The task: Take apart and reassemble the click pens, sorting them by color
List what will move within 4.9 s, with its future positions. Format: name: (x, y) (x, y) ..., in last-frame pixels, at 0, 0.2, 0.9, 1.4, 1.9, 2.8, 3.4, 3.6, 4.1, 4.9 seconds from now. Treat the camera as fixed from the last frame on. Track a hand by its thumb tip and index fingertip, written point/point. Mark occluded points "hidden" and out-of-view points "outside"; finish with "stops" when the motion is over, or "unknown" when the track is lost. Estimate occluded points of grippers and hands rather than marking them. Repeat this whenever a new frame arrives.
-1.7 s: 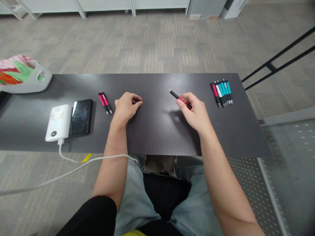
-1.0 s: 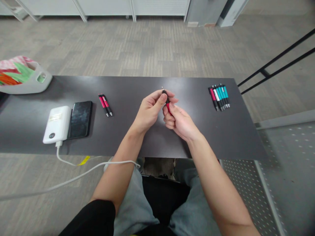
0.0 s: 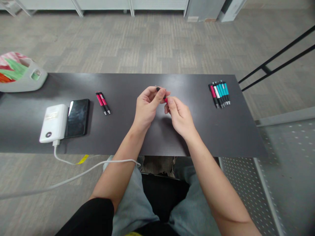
pink pen barrel: (167, 101) (169, 103) (172, 106) (179, 105) (186, 103) (180, 108) (191, 104) (194, 102) (191, 103) (188, 104)
black pen grip section: (159, 90) (160, 92) (158, 91) (142, 86) (143, 92) (145, 102) (145, 102) hidden hidden hidden
white ink refill: hidden hidden (165, 100) (166, 96) (172, 94) (165, 100) (175, 96) (180, 95) (177, 96) (173, 98)
small pen spring: hidden hidden hidden (163, 93) (170, 91) (162, 98) hidden hidden hidden (152, 100)
left hand: (169, 83)/(161, 92) (170, 83)/(161, 92) (165, 80)/(159, 90) (147, 79)/(140, 81) (147, 100)/(145, 97) (153, 104)/(151, 92) (148, 93)/(151, 92) (150, 98)/(152, 98) (154, 103)/(157, 105) (152, 103)/(154, 99)
right hand: (159, 99)/(162, 105) (159, 99)/(164, 103) (158, 101)/(165, 99) (165, 99)/(170, 103) (171, 97)/(177, 101) (164, 102)/(170, 106) (174, 100)/(180, 103) (179, 98)/(184, 102) (176, 100)/(182, 103) (173, 101)/(179, 104)

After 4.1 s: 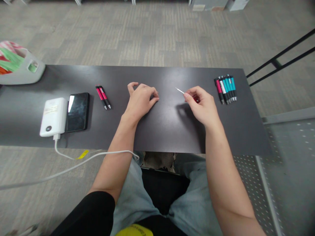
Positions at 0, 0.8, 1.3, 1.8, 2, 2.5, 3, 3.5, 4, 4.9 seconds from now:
pink pen barrel: (195, 98) (192, 99) (184, 102) (190, 99) (190, 98) (184, 96) (178, 96) (174, 97) (176, 95) (173, 96)
white ink refill: (180, 91) (177, 93) (169, 96) (163, 93) (166, 98) (159, 95) stops
left hand: (156, 98)/(159, 100) (154, 98)/(156, 93) (169, 92)/(161, 94) (161, 98)/(160, 96) (163, 100)/(169, 96) (161, 101)/(165, 97) (158, 97)/(160, 94) (152, 94)/(154, 91) (154, 95)/(157, 92) (144, 87)/(145, 85)
right hand: (180, 95)/(185, 98) (176, 96)/(182, 99) (168, 99)/(173, 101) (176, 96)/(181, 98) (176, 95)/(182, 97) (178, 96)/(175, 95) (173, 98)/(172, 97) (169, 98)/(168, 99) (172, 96)/(171, 95) (171, 100)/(172, 94)

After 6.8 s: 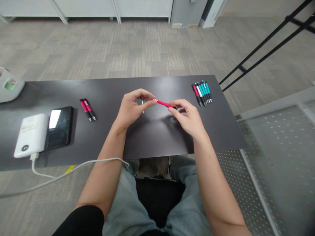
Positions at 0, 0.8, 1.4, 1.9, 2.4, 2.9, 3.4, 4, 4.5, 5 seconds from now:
pink pen barrel: (166, 105) (148, 96) (120, 93) (125, 97) (134, 102) (137, 105) (137, 104) (145, 104) (152, 104) (152, 104)
white ink refill: (143, 106) (143, 106) (148, 103) (152, 101) (150, 100) (148, 100) (147, 98) (156, 94) (162, 96) (163, 97)
left hand: (164, 102)/(152, 101) (151, 91)/(144, 91) (125, 88)/(121, 87) (132, 99)/(129, 97) (140, 105)/(139, 103) (147, 107)/(145, 106) (143, 105)/(144, 105) (150, 105)/(151, 106) (159, 106)/(156, 106) (160, 107)/(156, 106)
right hand: (166, 108)/(164, 106) (151, 110)/(152, 103) (148, 113)/(147, 113) (154, 104)/(160, 109) (158, 101)/(159, 104) (144, 97)/(150, 98) (143, 97)/(147, 96) (146, 97)/(152, 93) (151, 100)/(158, 96) (151, 104)/(160, 98)

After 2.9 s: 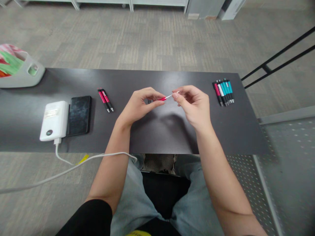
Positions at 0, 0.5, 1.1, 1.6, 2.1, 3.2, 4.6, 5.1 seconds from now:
pink pen barrel: (158, 100) (158, 99) (168, 99) (174, 100) (174, 100) (172, 101) (165, 102) (158, 88)
white ink refill: (170, 96) (169, 94) (180, 90) (188, 93) (189, 93) (185, 99) (180, 105) (173, 102)
left hand: (170, 103)/(164, 102) (167, 101)/(163, 101) (176, 101)/(171, 102) (184, 103)/(176, 102) (185, 104)/(176, 102) (187, 105)/(172, 101) (180, 105)/(165, 87) (169, 88)/(155, 76)
right hand: (169, 92)/(171, 93) (166, 92)/(169, 91) (171, 92)/(175, 89) (175, 95)/(181, 92) (175, 100)/(183, 94) (173, 107)/(181, 100) (180, 106)/(180, 108) (172, 109)/(174, 109)

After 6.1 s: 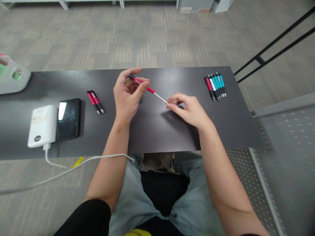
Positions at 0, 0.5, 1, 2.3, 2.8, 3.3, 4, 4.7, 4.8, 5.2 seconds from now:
pink pen barrel: (142, 84) (151, 88) (157, 97) (142, 100) (159, 106) (160, 106) (160, 106) (122, 90) (121, 89) (136, 97)
black pen grip section: (141, 100) hidden hidden hidden hidden hidden hidden (144, 96) (143, 95) (161, 94)
white ink refill: (161, 98) (164, 100) (178, 93) (150, 89) (168, 98) (169, 99) (167, 101) (123, 75) (121, 76) (143, 87)
small pen spring: (146, 97) hidden hidden hidden (177, 90) (176, 93) (150, 81) (123, 71) (122, 71) (145, 83)
left hand: (150, 82)/(140, 71) (160, 87)/(149, 78) (170, 102)/(157, 93) (147, 101)/(148, 98) (164, 108)/(164, 107) (165, 109)/(165, 107) (165, 110)/(164, 106) (125, 91)/(123, 86) (124, 91)/(122, 86) (140, 99)/(140, 96)
right hand: (163, 107)/(167, 107) (161, 103)/(163, 103) (168, 90)/(175, 85) (163, 97)/(166, 99) (178, 85)/(179, 87) (175, 90)/(181, 88) (166, 95)/(174, 87) (143, 100)/(144, 96) (141, 100)/(142, 95) (157, 93)/(167, 89)

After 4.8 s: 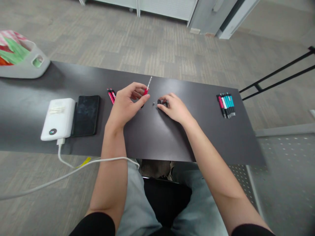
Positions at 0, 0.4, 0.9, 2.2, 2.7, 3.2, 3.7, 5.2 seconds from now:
pink pen barrel: (145, 94) (158, 104) (175, 115) (173, 114) (172, 112) (171, 112) (171, 113) (142, 92)
black pen grip section: (159, 102) (184, 106) (202, 102) (188, 110) (187, 112) (186, 112) (184, 113) (156, 84)
white ink refill: (149, 83) (167, 96) (187, 110) hidden hidden hidden hidden hidden
small pen spring: (151, 79) (170, 93) (190, 108) hidden hidden hidden hidden hidden
left hand: (148, 97)/(147, 92) (162, 107)/(162, 103) (181, 119)/(180, 117) (185, 117)/(178, 115) (184, 116)/(177, 115) (181, 116)/(175, 115) (182, 117)/(175, 115) (149, 94)/(150, 92)
right hand: (157, 106)/(158, 102) (180, 104)/(187, 101) (204, 99)/(205, 96) (186, 112)/(190, 109) (186, 110)/(191, 117) (183, 115)/(189, 116) (184, 112)/(191, 119) (168, 110)/(172, 111)

